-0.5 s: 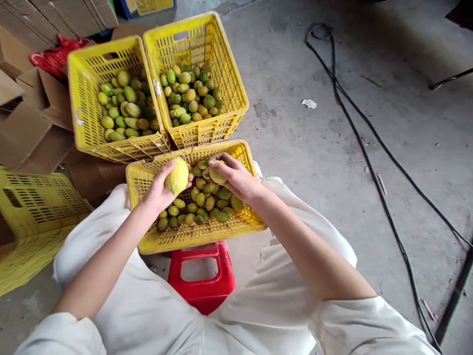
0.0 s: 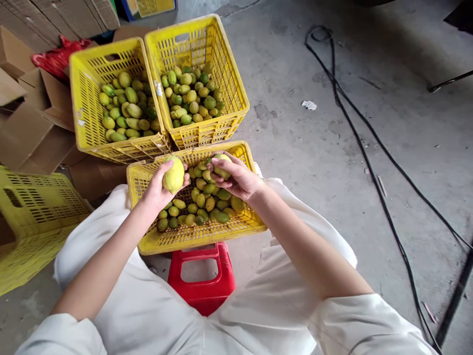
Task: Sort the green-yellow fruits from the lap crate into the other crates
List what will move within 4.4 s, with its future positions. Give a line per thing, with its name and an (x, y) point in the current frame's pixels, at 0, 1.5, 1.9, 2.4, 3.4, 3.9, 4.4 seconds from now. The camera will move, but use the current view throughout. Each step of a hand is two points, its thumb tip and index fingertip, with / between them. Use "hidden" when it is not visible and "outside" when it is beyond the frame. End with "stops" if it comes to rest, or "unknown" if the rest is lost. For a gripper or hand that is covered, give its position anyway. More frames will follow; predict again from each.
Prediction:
large pale yellow fruit: (174, 175) (176, 172) (176, 165) (170, 163) (166, 181) (120, 103) (134, 114)
small yellow-green fruit: (222, 167) (217, 168) (212, 161) (213, 165) hidden hidden hidden
left hand: (174, 155)/(178, 159) (178, 163)/(179, 157) (172, 158)/(177, 154) (163, 154)/(170, 148) (158, 172)/(165, 172) (42, 138)/(64, 111) (84, 137)/(102, 129)
right hand: (211, 160)/(215, 157) (204, 169)/(210, 161) (213, 158)/(210, 151) (212, 163)/(210, 153) (212, 152)/(203, 151) (213, 160)/(208, 158) (220, 169)/(215, 168)

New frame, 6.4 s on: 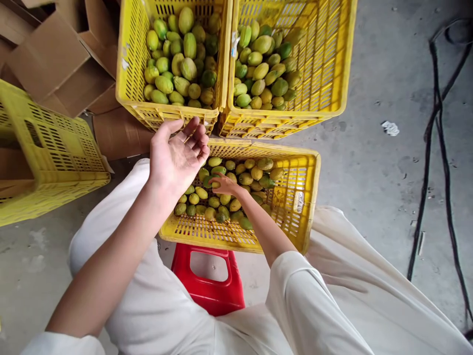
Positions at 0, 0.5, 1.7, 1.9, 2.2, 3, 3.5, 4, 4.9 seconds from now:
small yellow-green fruit: hidden hidden (243, 159) (248, 149) (240, 171) (264, 177) (260, 155) (258, 174) (255, 177)
large green-yellow fruit: hidden hidden (260, 174) (286, 173) (307, 199) (341, 189) (343, 182) (321, 187) (327, 183)
left hand: (179, 118)/(192, 113) (189, 122)/(200, 119) (256, 147)/(244, 134) (279, 143)/(262, 135) (261, 153)/(259, 155) (287, 166)/(268, 159) (264, 136)/(266, 139) (261, 162)/(269, 159) (283, 165)/(261, 168)
right hand: (213, 191)/(210, 183) (228, 176)/(228, 175) (267, 170)/(244, 154) (302, 166)/(267, 140) (328, 181)/(306, 165) (355, 184)/(345, 170) (364, 176)/(358, 161) (328, 172)/(325, 170) (329, 173)/(311, 168)

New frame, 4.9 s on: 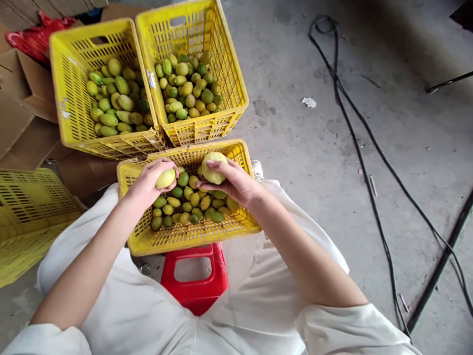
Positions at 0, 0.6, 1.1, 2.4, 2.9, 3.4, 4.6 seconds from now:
small yellow-green fruit: (166, 178) (163, 175) (176, 174) (177, 176) (180, 179) (174, 181) (174, 172)
large green-yellow fruit: (214, 168) (205, 172) (204, 169) (213, 173) (213, 172) (210, 170) (206, 166)
left hand: (179, 165)/(172, 171) (178, 172)/(171, 166) (175, 168)/(176, 165) (173, 167)/(185, 164) (179, 169)/(187, 166) (180, 169)/(182, 171) (180, 165)/(180, 158)
right hand: (203, 161)/(207, 160) (203, 167)/(207, 160) (209, 169)/(203, 153) (212, 152)/(205, 160) (206, 158)/(202, 162) (206, 156)/(202, 160) (208, 163)/(206, 150)

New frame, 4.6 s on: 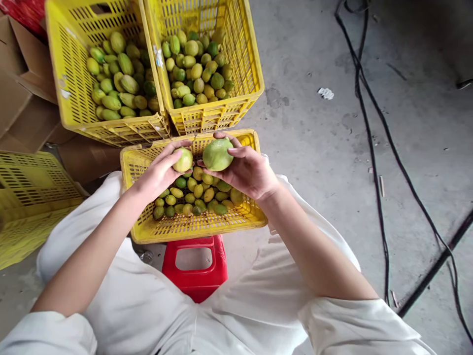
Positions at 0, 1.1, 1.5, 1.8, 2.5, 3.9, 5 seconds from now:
small yellow-green fruit: (183, 160) (175, 166) (177, 158) (184, 161) (181, 160) (181, 165) (166, 157)
large green-yellow fruit: (218, 155) (217, 163) (228, 154) (214, 154) (215, 164) (220, 170) (213, 160)
left hand: (190, 151)/(189, 145) (183, 153)/(185, 155) (182, 148)/(182, 145) (188, 152)/(190, 147) (193, 157)/(189, 148) (191, 158)/(191, 155) (176, 148)/(168, 148)
right hand: (222, 151)/(219, 137) (218, 154)/(211, 147) (229, 139)/(218, 140) (231, 145)/(217, 133) (222, 146)/(209, 144) (205, 170)/(215, 159) (217, 160)/(210, 143)

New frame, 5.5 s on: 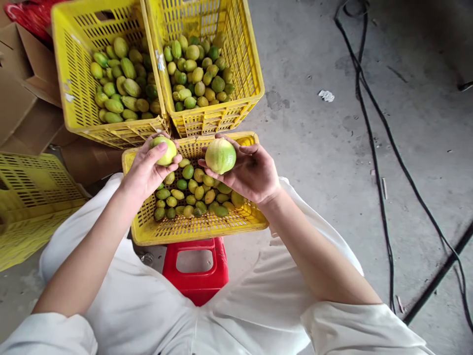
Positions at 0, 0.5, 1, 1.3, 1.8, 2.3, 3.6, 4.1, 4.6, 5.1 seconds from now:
small yellow-green fruit: (164, 151) (173, 171) (178, 182) (191, 169) hidden hidden hidden hidden hidden hidden
large green-yellow fruit: (220, 156) (206, 175) hidden hidden hidden hidden hidden hidden hidden hidden
large light green fruit: hidden hidden hidden hidden hidden hidden (189, 164) (177, 178) (182, 173) (187, 170)
round dark green fruit: (188, 172) (188, 172) (188, 172) (188, 172) (188, 172) (188, 172) (188, 172) (201, 195) (220, 160) (220, 164)
left hand: (175, 147)/(167, 141) (171, 194)/(172, 186) (185, 189)/(180, 185) (191, 155)/(192, 158) (146, 113)/(172, 114) (160, 144)/(174, 144) (199, 157)/(202, 169) (170, 170)/(203, 172) (194, 184)/(181, 164) (186, 160)/(184, 159)
right hand: (231, 139)/(220, 140) (204, 163)/(205, 167) (196, 149)/(189, 149) (227, 154)/(227, 145) (235, 156)/(234, 149) (235, 164)/(236, 157) (257, 161)/(259, 158) (199, 191)/(193, 176) (221, 166)/(225, 143) (220, 172)/(218, 146)

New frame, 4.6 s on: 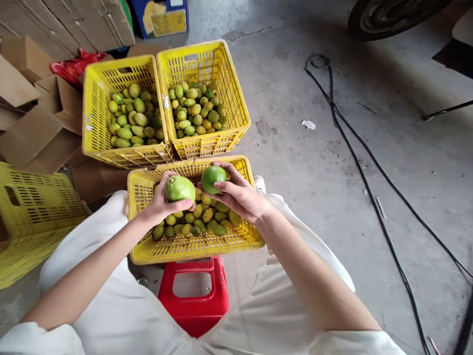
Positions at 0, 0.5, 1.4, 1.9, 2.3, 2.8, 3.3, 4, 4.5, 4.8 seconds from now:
large light green fruit: (180, 190) (185, 188) (179, 181) (181, 186) (185, 181) (187, 188) (184, 189) (186, 190) (186, 194) (183, 186)
round dark green fruit: (214, 179) (214, 183) (218, 185) (210, 180) (220, 182) (215, 186) (209, 185) (209, 183) (210, 190) (212, 185)
left hand: (190, 199)/(180, 183) (184, 180)/(183, 179) (176, 170)/(183, 165) (185, 180)/(188, 169) (174, 174)/(183, 166) (179, 178)/(187, 173) (183, 183)/(186, 177) (178, 182)/(186, 174) (183, 180)/(186, 182) (181, 178)/(182, 174)
right hand: (212, 185)/(216, 166) (212, 189)/(210, 168) (209, 183)/(207, 173) (213, 179)/(209, 169) (221, 177)/(217, 166) (208, 179)/(210, 175) (207, 185)/(205, 174) (211, 177)/(209, 170) (199, 183)/(202, 180) (211, 176)/(211, 172)

